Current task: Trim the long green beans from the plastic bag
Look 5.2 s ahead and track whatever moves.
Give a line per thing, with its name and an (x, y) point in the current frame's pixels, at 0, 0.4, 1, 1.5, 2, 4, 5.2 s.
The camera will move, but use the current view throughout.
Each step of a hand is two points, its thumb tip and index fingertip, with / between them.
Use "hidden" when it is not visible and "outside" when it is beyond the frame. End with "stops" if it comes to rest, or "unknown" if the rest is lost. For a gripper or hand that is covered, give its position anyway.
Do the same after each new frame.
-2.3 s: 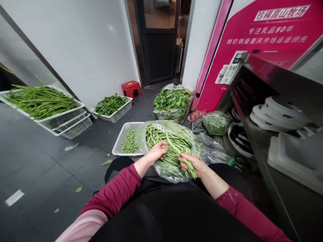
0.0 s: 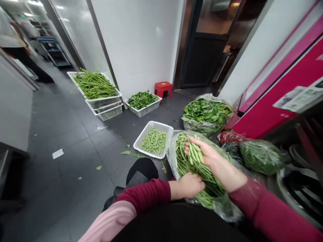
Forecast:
long green bean: hidden hidden (240, 167) (236, 164) (222, 182) hidden hidden
left hand: (199, 190)/(200, 187) (200, 178)/(200, 177) (225, 178)/(223, 179) (212, 183)/(207, 190) (216, 152)/(214, 154) (200, 192)/(198, 194) (222, 195)/(219, 201)
right hand: (189, 139)/(187, 139) (185, 127)/(184, 128) (233, 179)/(230, 183) (228, 184)/(237, 197) (228, 199)/(223, 199) (214, 195)/(213, 195) (254, 173)/(254, 181)

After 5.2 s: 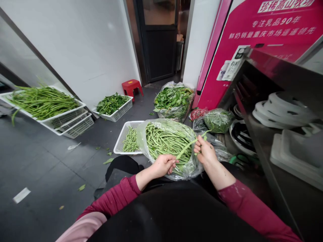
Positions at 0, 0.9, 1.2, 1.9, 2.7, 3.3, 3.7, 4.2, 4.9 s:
long green bean: (190, 145) (177, 149) (187, 149) (186, 163) hidden hidden hidden hidden hidden
bunch of green bean pieces: hidden hidden hidden hidden (194, 159) (196, 147) (194, 149) (189, 160) (184, 163)
left hand: (177, 161)/(179, 166) (165, 125)/(165, 131) (174, 142)/(171, 145) (185, 156)/(183, 158) (172, 164)/(171, 164) (178, 157)/(178, 161) (181, 162)/(180, 169) (170, 132)/(173, 138) (178, 145)/(175, 148)
right hand: (197, 136)/(199, 141) (179, 149)/(179, 156) (186, 143)/(186, 150) unknown

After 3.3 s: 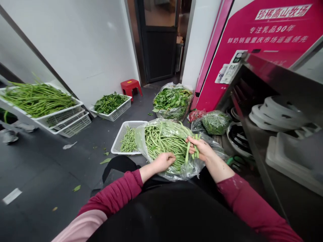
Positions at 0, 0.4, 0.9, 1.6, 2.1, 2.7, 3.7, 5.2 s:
bunch of green bean pieces: (195, 148) (193, 150) (188, 160) (183, 164) (185, 165) (186, 162) (178, 161) (185, 170)
left hand: (176, 158)/(177, 161) (180, 162)/(179, 169) (169, 132)/(172, 138) (177, 145)/(174, 148) (187, 161)/(183, 162) (167, 149)/(167, 149) (176, 165)/(177, 165) (178, 155)/(177, 154)
right hand: (189, 137)/(187, 141) (189, 137)/(188, 141) (183, 144)/(183, 155) (177, 148)/(175, 156) (180, 146)/(179, 154) (179, 149)/(180, 151) (173, 150)/(173, 153) (178, 158)/(176, 162)

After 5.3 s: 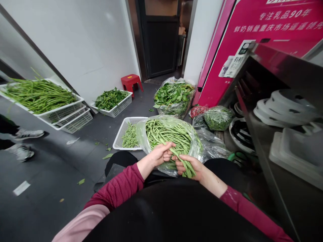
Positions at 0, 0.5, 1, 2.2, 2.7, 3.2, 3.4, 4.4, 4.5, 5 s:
bunch of green bean pieces: (186, 166) (186, 163) (188, 164) (185, 163) (180, 156) (186, 161) (185, 166) (182, 164) stops
long green bean: hidden hidden hidden hidden (181, 131) (179, 137) (174, 141) hidden hidden hidden
left hand: (172, 145)/(175, 147) (181, 153)/(183, 153) (176, 148)/(177, 147) (176, 152)/(180, 150) (179, 165)/(176, 171) (170, 143)/(169, 153) (172, 132)/(170, 134) (173, 138)/(171, 142) (173, 139)/(171, 143) (178, 153)/(174, 156)
right hand: (180, 156)/(177, 159) (181, 150)/(182, 154) (182, 158)/(179, 157) (181, 151)/(179, 155) (176, 148)/(177, 147) (180, 153)/(179, 153) (179, 159)/(178, 158) (179, 152)/(176, 154) (179, 153)/(176, 155) (177, 155)/(178, 158)

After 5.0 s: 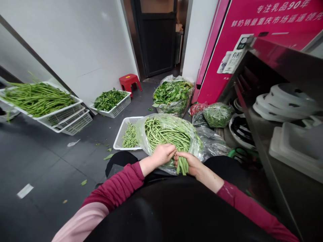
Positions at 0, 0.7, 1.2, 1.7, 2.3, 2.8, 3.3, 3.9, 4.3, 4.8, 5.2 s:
bunch of green bean pieces: (182, 165) (165, 141) hidden hidden hidden hidden hidden hidden hidden hidden hidden
long green bean: hidden hidden hidden hidden (190, 133) (176, 133) (168, 142) (179, 155) (183, 158) (186, 161) hidden
left hand: (178, 152)/(174, 155) (169, 159)/(169, 157) (171, 160)/(169, 160) (167, 137)/(167, 136) (178, 155)/(178, 158) (173, 142)/(172, 148) (163, 125)/(163, 129) (174, 140)/(172, 144) (180, 151)/(179, 154) (176, 156)/(175, 157) (166, 153)/(168, 151)
right hand: (177, 154)/(178, 157) (160, 131)/(160, 129) (125, 103)/(130, 104) (174, 150)/(176, 152) (183, 139)/(186, 143) (178, 146)/(180, 150) unknown

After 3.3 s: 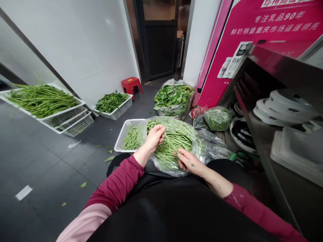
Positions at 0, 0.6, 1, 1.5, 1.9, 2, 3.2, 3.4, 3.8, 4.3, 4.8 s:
long green bean: (170, 144) (181, 157) (185, 160) (187, 163) hidden hidden hidden hidden hidden hidden hidden
long curved green bean: hidden hidden hidden hidden hidden hidden (193, 132) (205, 127) (192, 135) (182, 133) (184, 139)
left hand: (166, 127)/(165, 131) (176, 142)/(174, 147) (182, 153)/(181, 156) (178, 158)/(177, 159) (167, 155)/(169, 153) (168, 157)/(169, 156) (176, 151)/(178, 145) (171, 148)/(173, 146) (184, 148)/(185, 140) (175, 141)/(175, 141) (176, 145)/(175, 146)

